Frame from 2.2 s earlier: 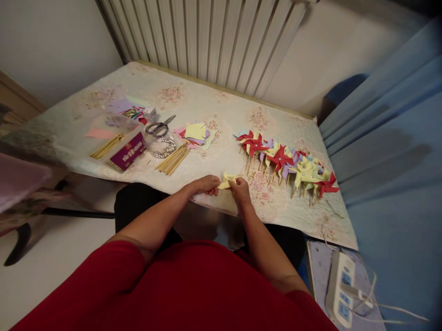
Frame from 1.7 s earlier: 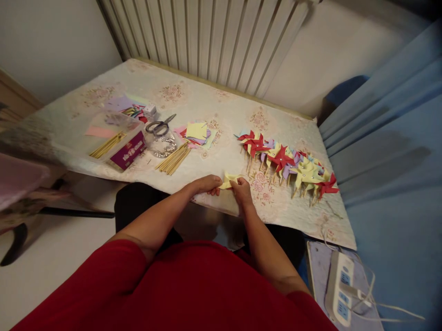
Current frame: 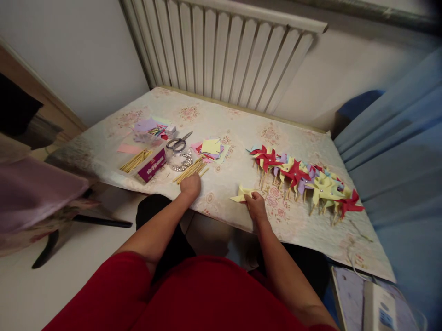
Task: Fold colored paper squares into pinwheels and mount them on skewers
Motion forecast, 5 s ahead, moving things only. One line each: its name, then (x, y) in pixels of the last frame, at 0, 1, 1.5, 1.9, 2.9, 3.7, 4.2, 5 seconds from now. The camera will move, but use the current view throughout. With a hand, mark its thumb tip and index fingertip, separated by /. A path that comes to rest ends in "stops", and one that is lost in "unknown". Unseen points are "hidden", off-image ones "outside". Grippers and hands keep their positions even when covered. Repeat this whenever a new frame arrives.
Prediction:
wooden skewer: (202, 172) (210, 179) (213, 179) (212, 177) (211, 186) (213, 189) stops
left hand: (194, 180)/(195, 180) (203, 184)/(203, 184) (205, 183)/(206, 183) (202, 181)/(203, 181) (215, 184)/(214, 185) (219, 186)/(215, 187) (218, 184)/(217, 185) (220, 185)/(221, 185)

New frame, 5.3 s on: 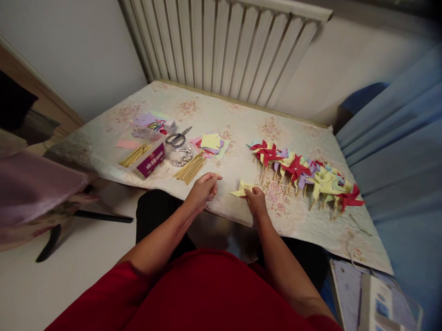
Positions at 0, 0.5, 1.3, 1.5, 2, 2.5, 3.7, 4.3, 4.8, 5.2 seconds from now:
yellow paper pinwheel: (243, 188) (244, 188) (243, 189) (243, 189) (224, 194) stops
wooden skewer: (214, 182) (213, 183) (216, 181) (215, 184) (223, 182) (226, 184) (229, 187) stops
left hand: (219, 179)/(221, 179) (218, 180)/(219, 180) (220, 184)/(223, 177) (219, 184)/(220, 181) (225, 191)/(220, 188) (227, 195)/(223, 189) stops
right hand: (246, 189)/(249, 194) (246, 190)/(248, 194) (245, 189)/(248, 193) (243, 190)/(246, 190) (230, 193)/(229, 195) stops

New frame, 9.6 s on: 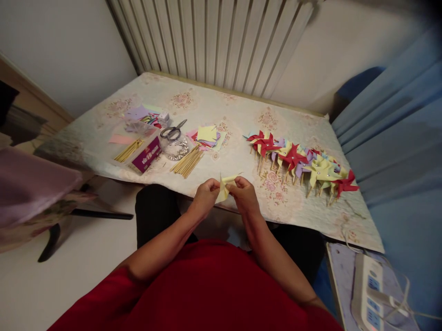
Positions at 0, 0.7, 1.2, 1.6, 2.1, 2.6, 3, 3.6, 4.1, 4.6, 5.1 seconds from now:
yellow paper pinwheel: (224, 188) (230, 185) (223, 171) (227, 174) (230, 177) (232, 178) (232, 177) (231, 177) (227, 174) (228, 172) (233, 172)
wooden skewer: hidden hidden (218, 198) (223, 199) (225, 203) (225, 204) (225, 204) (225, 203) (224, 200) (227, 194) (231, 189)
left hand: (223, 190)/(222, 190) (224, 203)/(220, 202) (224, 192)/(220, 195) (229, 201)/(223, 197) (228, 203)/(223, 202) (228, 204)/(225, 203) (228, 204)/(226, 203) (229, 203)/(227, 203) (228, 201)/(225, 200) (230, 204)/(227, 201) (234, 201)/(231, 200)
right hand: (227, 186)/(230, 184) (233, 184)/(236, 181) (236, 187)/(236, 190) (228, 190)/(227, 194) (229, 190)/(230, 196) (231, 191)/(232, 196) (232, 192)/(233, 195) (233, 191)/(233, 194) (226, 196)/(226, 196) (225, 197)/(225, 197) (230, 195)/(229, 197)

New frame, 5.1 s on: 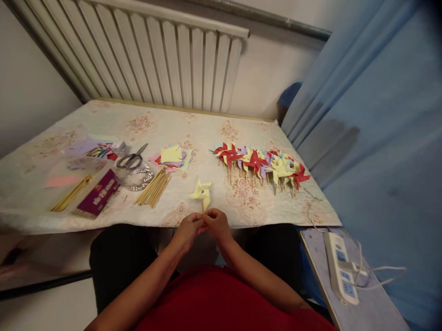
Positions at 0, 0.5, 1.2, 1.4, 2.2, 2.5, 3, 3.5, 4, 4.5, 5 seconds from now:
yellow paper pinwheel: (202, 191) (224, 183) (233, 182) (232, 184) (231, 184) (230, 185) (229, 185) stops
wooden skewer: (203, 210) (226, 199) (236, 196) (236, 197) stops
left hand: (208, 221)/(205, 221) (195, 202)/(196, 206) (193, 194)/(192, 197) stops
right hand: (203, 216)/(203, 218) (225, 204)/(224, 206) (238, 203)/(235, 203) stops

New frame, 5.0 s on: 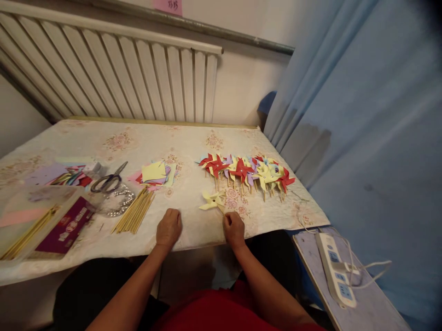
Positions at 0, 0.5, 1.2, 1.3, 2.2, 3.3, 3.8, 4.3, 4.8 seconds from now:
yellow paper pinwheel: (214, 200) (216, 195) (219, 174) (218, 172) (218, 169) stops
wooden skewer: (222, 211) (223, 208) (223, 188) (223, 187) (222, 184) stops
right hand: (228, 217)/(225, 219) (227, 213)/(224, 215) (225, 194)/(223, 195) (225, 193)/(223, 193) (223, 190)/(221, 190) (224, 190)/(222, 190) (227, 200)/(224, 199) (223, 193)/(221, 195) (222, 189)/(219, 192)

